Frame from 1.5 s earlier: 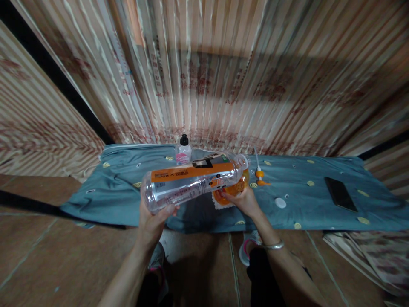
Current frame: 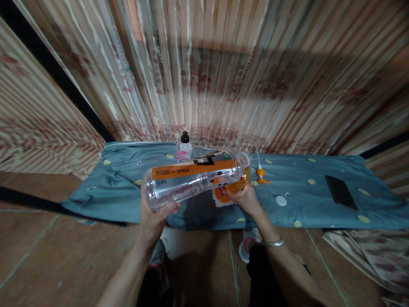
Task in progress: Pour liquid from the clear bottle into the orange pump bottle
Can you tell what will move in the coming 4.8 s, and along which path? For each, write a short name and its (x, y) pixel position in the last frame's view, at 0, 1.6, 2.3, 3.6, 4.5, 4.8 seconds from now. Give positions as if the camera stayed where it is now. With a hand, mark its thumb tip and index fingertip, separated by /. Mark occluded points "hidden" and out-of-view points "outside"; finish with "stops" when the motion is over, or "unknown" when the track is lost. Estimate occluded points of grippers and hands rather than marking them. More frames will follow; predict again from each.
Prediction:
left hand: (177, 198)/(162, 172) (178, 198)/(163, 171) (177, 199)/(167, 184) unknown

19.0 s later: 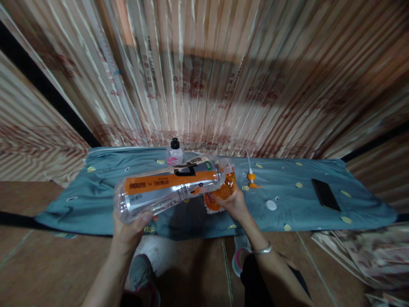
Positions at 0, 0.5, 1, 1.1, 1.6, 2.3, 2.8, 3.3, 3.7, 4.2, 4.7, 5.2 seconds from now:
left hand: (147, 209)/(140, 183) (149, 209)/(141, 184) (148, 208)/(138, 180) (148, 208)/(139, 180) (151, 208)/(139, 181) (150, 207)/(140, 183) (150, 208)/(140, 179) (150, 208)/(141, 181) (149, 207)/(141, 178) (154, 206)/(147, 185) stops

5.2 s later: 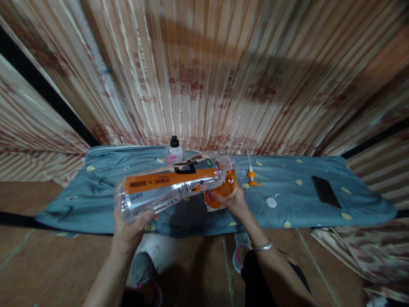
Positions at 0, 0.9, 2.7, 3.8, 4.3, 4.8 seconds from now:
left hand: (156, 206)/(145, 185) (155, 205)/(139, 175) (156, 204)/(143, 173) (153, 207)/(139, 181) (149, 207)/(136, 179) (155, 207)/(145, 187)

